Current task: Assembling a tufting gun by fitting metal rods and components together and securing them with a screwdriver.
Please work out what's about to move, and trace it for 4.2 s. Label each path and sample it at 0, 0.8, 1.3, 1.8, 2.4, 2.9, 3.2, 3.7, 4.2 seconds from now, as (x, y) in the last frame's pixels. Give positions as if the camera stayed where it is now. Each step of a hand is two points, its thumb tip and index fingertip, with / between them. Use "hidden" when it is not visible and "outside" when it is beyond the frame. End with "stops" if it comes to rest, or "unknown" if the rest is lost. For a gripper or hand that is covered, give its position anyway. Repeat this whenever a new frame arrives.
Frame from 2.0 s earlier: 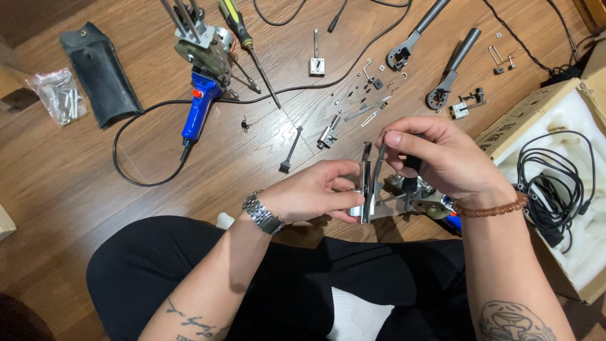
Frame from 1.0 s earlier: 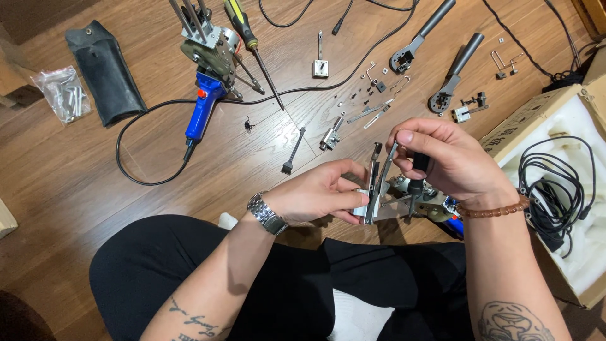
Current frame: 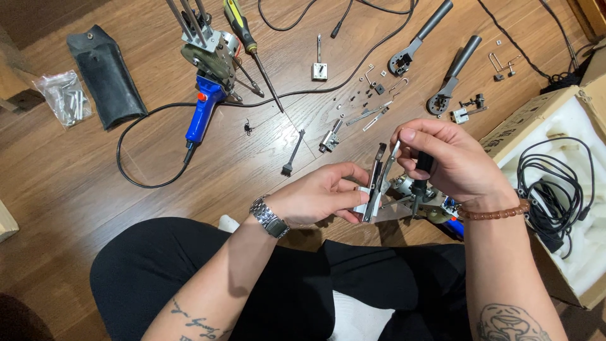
thin flat metal scissor blade: (387, 168) (382, 170) (383, 169) (381, 169) (377, 166) (377, 165) (378, 164) (382, 165) (374, 162)
black-handled screwdriver: (419, 182) (415, 182) (414, 182) (412, 183) (408, 184) (406, 184) (406, 184) (409, 180) (404, 181)
right hand: (403, 135)/(400, 142) (391, 139)/(394, 144) (393, 139)/(397, 145) (388, 140)/(388, 142) (385, 139)/(383, 140) (382, 138)/(378, 140) (386, 136)/(380, 140) (397, 133)/(390, 137) (391, 129)/(381, 129)

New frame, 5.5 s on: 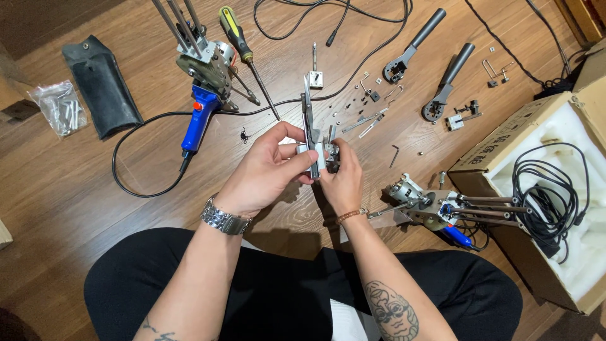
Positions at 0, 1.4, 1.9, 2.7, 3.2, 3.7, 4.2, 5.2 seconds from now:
metal slider block with long hooked rail: (312, 149) (313, 149) (314, 151) (317, 153) (319, 155) (319, 156) (321, 157) (341, 175)
thin flat metal scissor blade: (310, 121) (311, 121) (313, 122) (314, 125) (315, 127) (314, 129) (316, 129) (342, 151)
black-handled screwdriver: hidden hidden hidden (393, 148) (376, 169) (362, 175) (361, 171) (373, 191)
metal slider block with short straight bar: (332, 152) (342, 157) hidden hidden hidden hidden hidden (319, 146)
left hand: (314, 157)/(310, 143) (316, 157)/(312, 143) (317, 160)/(313, 146) (317, 160)/(314, 152) (320, 158)/(314, 151) (322, 159)/(311, 151) (324, 161)/(315, 154) (345, 179)/(337, 170)
right hand: (319, 162)/(333, 140) (326, 153)/(340, 147) (332, 154)/(347, 132) (410, 150)/(420, 125) (382, 165)/(396, 152) (359, 186)/(387, 164) (371, 173)/(388, 156) (385, 200)/(384, 175)

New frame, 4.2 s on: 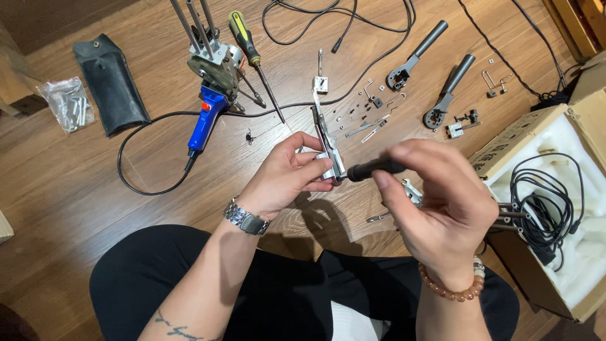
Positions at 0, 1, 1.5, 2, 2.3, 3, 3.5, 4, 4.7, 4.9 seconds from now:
metal slider block with long hooked rail: (328, 157) (346, 176) (346, 173) (348, 173) (351, 178) (354, 180) (348, 170) (347, 168) stops
thin flat metal scissor blade: (324, 131) (347, 153) (345, 150) (349, 150) (355, 155) (360, 157) (347, 146) (344, 144) stops
black-handled screwdriver: (371, 170) (381, 190) (389, 183) (418, 181) (388, 182) (390, 197) (406, 179) (404, 184) (395, 176) (390, 180)
left hand: (331, 162)/(322, 154) (350, 180)/(342, 172) (348, 177)/(340, 169) (350, 179)/(343, 171) (350, 184)/(349, 172) (352, 188)/(353, 175) (350, 174)/(344, 166) (350, 171)/(340, 166) stops
right hand: (380, 172)/(397, 156) (393, 198)/(391, 174) (403, 191)/(417, 160) (422, 153)/(420, 136) (359, 164)/(361, 161) (364, 164)/(362, 173) (422, 162)/(431, 161) (413, 161)/(435, 167) (406, 174)/(420, 152) (398, 172)/(420, 157)

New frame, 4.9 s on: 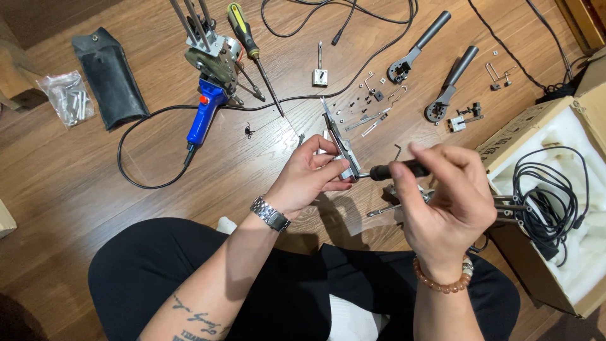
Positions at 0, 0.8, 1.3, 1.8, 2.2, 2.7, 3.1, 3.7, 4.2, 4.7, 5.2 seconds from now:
metal slider block with long hooked rail: (344, 159) (345, 159) (344, 158) (344, 160) (345, 162) (347, 162) (344, 161) (330, 147) (320, 135) stops
thin flat metal scissor blade: (339, 135) (340, 137) (340, 134) (345, 137) (349, 141) (353, 194) (357, 189) (336, 183) (322, 179) (342, 187) (342, 187)
black-handled screwdriver: (388, 171) (390, 171) (390, 195) (384, 192) (387, 191) (393, 192) (387, 205) hidden hidden hidden hidden
left hand: (346, 163)/(335, 157) (347, 162)/(337, 157) (347, 161)/(337, 156) (348, 164)/(340, 158) (348, 165)/(341, 160) (345, 167)/(343, 157) (344, 166)/(340, 157) (331, 152)/(326, 142) (320, 140)/(315, 130) (314, 136)/(310, 126) (319, 139)/(315, 129)
right hand: (396, 163)/(419, 147) (406, 173)/(406, 158) (360, 190)/(360, 177) (358, 191)/(354, 186) (359, 187)/(361, 184) (363, 187)/(358, 181) (366, 191)/(360, 188) (317, 175)/(320, 168) (323, 185)/(323, 181) (336, 239)/(336, 237) (339, 221)/(336, 217)

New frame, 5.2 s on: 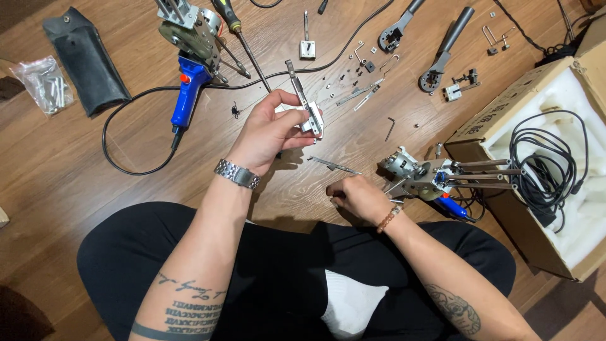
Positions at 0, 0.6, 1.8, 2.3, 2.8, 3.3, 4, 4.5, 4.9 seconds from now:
metal slider block with long hooked rail: (308, 110) (318, 112) (327, 115) (328, 116) (326, 129) (318, 160) (326, 175) stops
black-handled screwdriver: hidden (361, 172) (360, 181) (362, 179) (366, 180) (358, 160) (369, 160) stops
left hand: (306, 116)/(303, 105) (312, 116)/(312, 106) (322, 122)/(320, 111) (323, 123)/(321, 112) (320, 132)/(322, 125) (314, 157)/(316, 151) (324, 172)/(325, 166) (326, 173)/(326, 166) (328, 176)/(326, 170)
right hand: (334, 201)/(332, 197) (329, 167)/(331, 152) (341, 142)/(347, 134) (340, 140)/(348, 131) (366, 152)/(368, 132) (351, 158)/(358, 149) (344, 166)/(343, 160) (340, 170)/(336, 165) (339, 175)/(335, 171)

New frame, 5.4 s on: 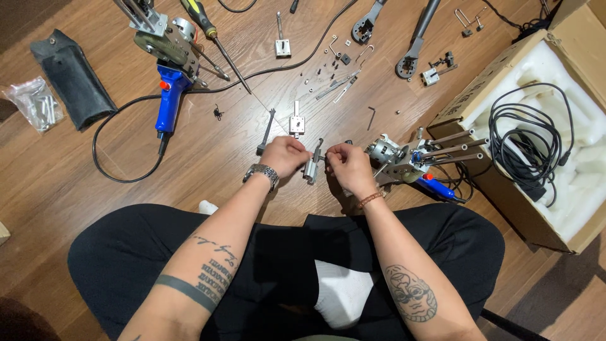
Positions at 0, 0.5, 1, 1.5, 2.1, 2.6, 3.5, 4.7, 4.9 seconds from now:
metal slider block with short straight bar: (296, 123) (294, 118) (307, 92) (292, 89) (270, 68) (262, 58) (274, 51) (287, 47) (287, 47)
left hand: (312, 158)/(305, 153) (302, 126)/(287, 113) (300, 100)/(312, 87) (288, 88)/(296, 86) (261, 62)/(271, 66) (249, 52)/(261, 55) (267, 50)/(275, 51) (283, 47)/(279, 51) (284, 48)/(279, 50)
right hand: (329, 156)/(325, 155) (331, 143)/(330, 141) (333, 137)/(331, 134) (331, 134)/(330, 131) (343, 83)/(343, 80) (345, 34)/(345, 30) (306, 31)/(307, 29) (299, 62)/(304, 55) (299, 62)/(303, 56)

